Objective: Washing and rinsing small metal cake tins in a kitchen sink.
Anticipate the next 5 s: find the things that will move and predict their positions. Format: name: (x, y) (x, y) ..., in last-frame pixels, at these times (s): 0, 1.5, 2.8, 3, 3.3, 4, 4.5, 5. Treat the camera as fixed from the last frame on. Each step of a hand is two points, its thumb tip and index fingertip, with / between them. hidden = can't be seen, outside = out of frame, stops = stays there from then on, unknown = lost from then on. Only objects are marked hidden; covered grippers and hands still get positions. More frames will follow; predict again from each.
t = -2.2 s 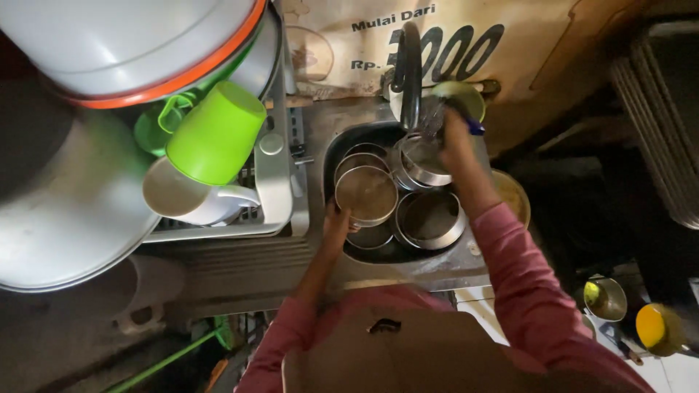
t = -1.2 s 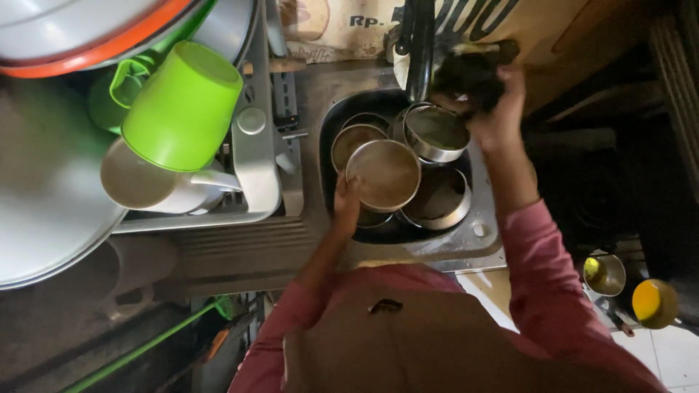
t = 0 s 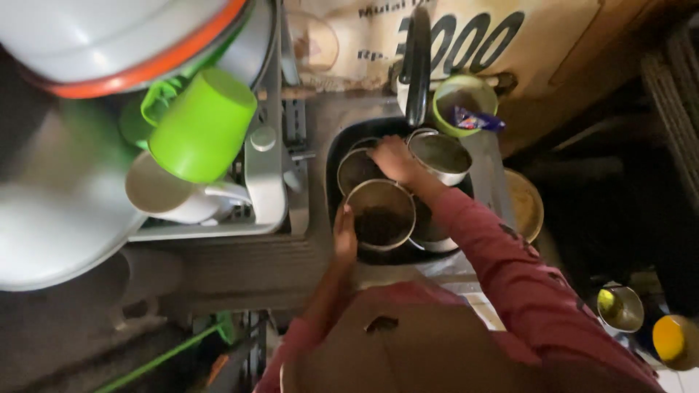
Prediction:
round metal cake tin: (379, 215) (392, 203) (376, 183) (375, 183) (390, 196) (369, 185) (389, 190) (400, 191)
dark scouring pad: (378, 225) (375, 218) (367, 194) (380, 193) (379, 174) (381, 198) (429, 141) (365, 189)
left hand: (346, 207)/(350, 195) (357, 190)/(365, 189) (351, 165)/(353, 152) (358, 161)/(358, 148) (368, 162)/(374, 158) (352, 151)/(362, 151) (346, 166)/(361, 164) (360, 176)/(373, 170)
right hand: (379, 153)/(371, 147) (383, 224)/(362, 204) (366, 199)/(359, 192) (391, 212)/(376, 192) (392, 189)/(381, 180) (375, 222)/(366, 192) (415, 144)/(415, 136) (353, 191)/(368, 187)

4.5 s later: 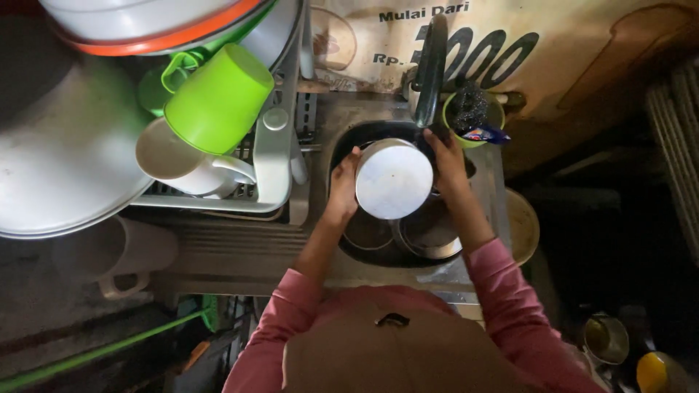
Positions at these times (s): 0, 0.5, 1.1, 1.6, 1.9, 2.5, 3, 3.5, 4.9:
round metal cake tin: (393, 179) (403, 181) (405, 174) (400, 173) (372, 168) (379, 171) (380, 165) (395, 188) (398, 185)
dark scouring pad: (437, 136) (370, 175) (378, 159) (374, 148) (394, 156) (383, 168) (373, 178) (373, 154) (419, 169)
left hand: (354, 151)/(369, 152) (366, 162)/(379, 158) (362, 155)/(376, 154) (359, 154)/(371, 145) (334, 151)/(350, 146) (335, 159)/(353, 156) (343, 158)/(360, 159) (366, 164)/(378, 166) (364, 160)/(395, 178)
right hand: (423, 136)/(423, 130) (359, 174)/(373, 171) (368, 158)/(380, 145) (366, 159)/(372, 132) (399, 165)/(405, 145) (403, 116)/(403, 120) (357, 194)/(367, 176) (367, 158)/(366, 143) (411, 167)/(413, 173)

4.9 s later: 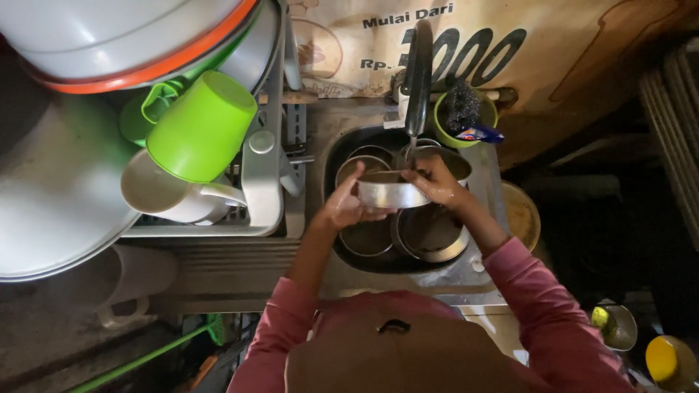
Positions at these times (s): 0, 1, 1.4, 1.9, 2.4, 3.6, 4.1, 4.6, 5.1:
round metal cake tin: (392, 190) (376, 171) (392, 174) (389, 168) (385, 183) (383, 151) (380, 146) (377, 160) (388, 151)
dark scouring pad: (413, 172) (378, 198) (379, 164) (369, 170) (373, 166) (370, 168) (382, 148) (397, 178) (410, 204)
left hand: (356, 166)/(389, 182) (359, 156)/(357, 141) (371, 163)/(373, 146) (350, 160)/(357, 145) (357, 170)/(359, 157) (354, 139)/(360, 125) (351, 154)/(355, 132) (367, 170)/(355, 147) (392, 192)/(398, 185)
right hand: (405, 171)/(407, 177) (377, 199)/(386, 190) (373, 163)/(369, 159) (369, 192)/(374, 168) (378, 178)/(384, 169) (361, 176)/(377, 182) (366, 149)/(367, 136) (421, 145)/(399, 143) (402, 209)/(412, 187)

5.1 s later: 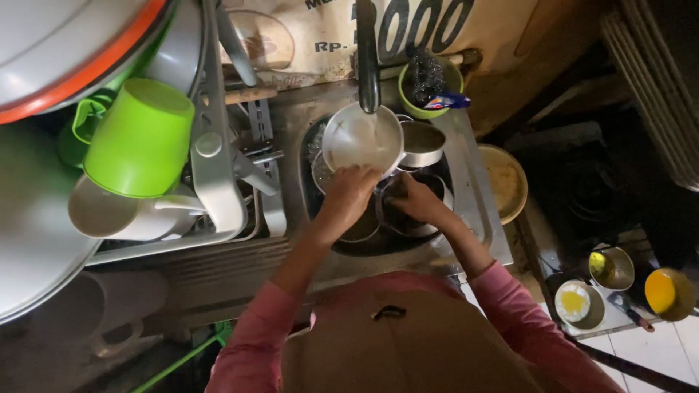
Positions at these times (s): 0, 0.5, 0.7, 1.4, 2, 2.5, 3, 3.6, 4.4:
round metal cake tin: (363, 142) (387, 154) (370, 164) (355, 163) (376, 173) (371, 175) (368, 174) (379, 177) (368, 183)
dark scouring pad: (395, 191) (403, 182) (406, 178) (417, 163) (357, 175) (370, 151) (362, 157) (361, 195) (367, 159)
left hand: (374, 183)/(378, 175) (384, 203)/(380, 176) (346, 178)/(338, 163) (319, 164)/(317, 153) (340, 171)/(344, 157) (342, 170)/(344, 155) (343, 174)/(339, 159) (342, 175)/(343, 164) (348, 164)/(346, 152)
right hand: (387, 198)/(394, 174) (410, 177)/(411, 159) (400, 183)/(392, 170) (418, 166)/(419, 150) (358, 195)/(348, 178) (372, 157)/(369, 149) (371, 169)/(371, 161) (352, 189)/(351, 184) (369, 169)/(367, 162)

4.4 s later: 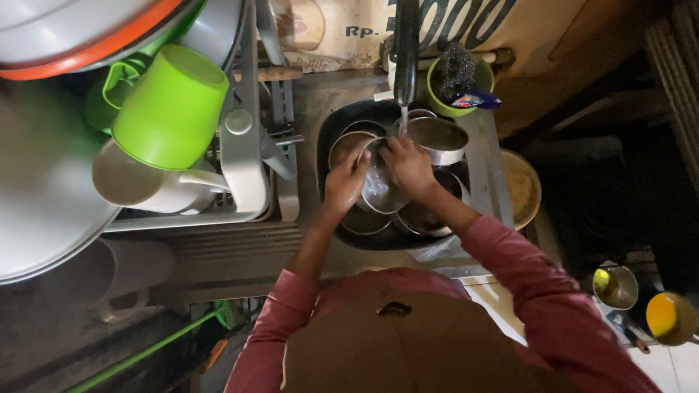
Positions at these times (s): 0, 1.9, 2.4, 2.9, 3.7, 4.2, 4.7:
round metal cake tin: (439, 141) (451, 148) (406, 148) (380, 174) (376, 181) (384, 179) (372, 169)
dark scouring pad: (386, 151) hidden hidden hidden (383, 168) (366, 167) (359, 172)
left hand: (367, 154)/(365, 142) (410, 171)/(417, 167) (372, 177)/(375, 173) (362, 202)/(358, 186) (342, 184)/(343, 172) (350, 172)/(348, 164) (337, 160)/(343, 146)

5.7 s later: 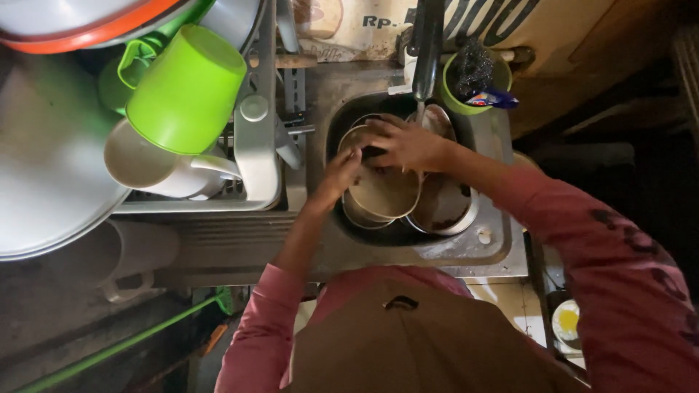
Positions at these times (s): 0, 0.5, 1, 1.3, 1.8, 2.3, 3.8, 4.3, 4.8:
round metal cake tin: (383, 180) (366, 158) (382, 170) (376, 164) (374, 169) (364, 153) (370, 148) stops
dark scouring pad: (372, 152) (388, 167) (381, 147) (388, 116) (365, 149) (364, 172) (360, 157) (383, 141) (354, 177)
left hand: (358, 152)/(366, 153) (336, 136)/(337, 126) (356, 145)/(358, 140) (355, 144)/(357, 131) (349, 143)/(349, 138) (342, 136)/(340, 123) (349, 145)/(342, 128) (345, 139)/(349, 122) (330, 139)/(357, 139)
right hand: (397, 169)/(372, 165) (386, 180)/(389, 159) (398, 160)/(378, 147) (381, 133)/(379, 106) (365, 159)/(355, 144) (355, 182)/(369, 171) (356, 162)/(370, 150) (380, 161)/(382, 143) (355, 188)/(346, 166)

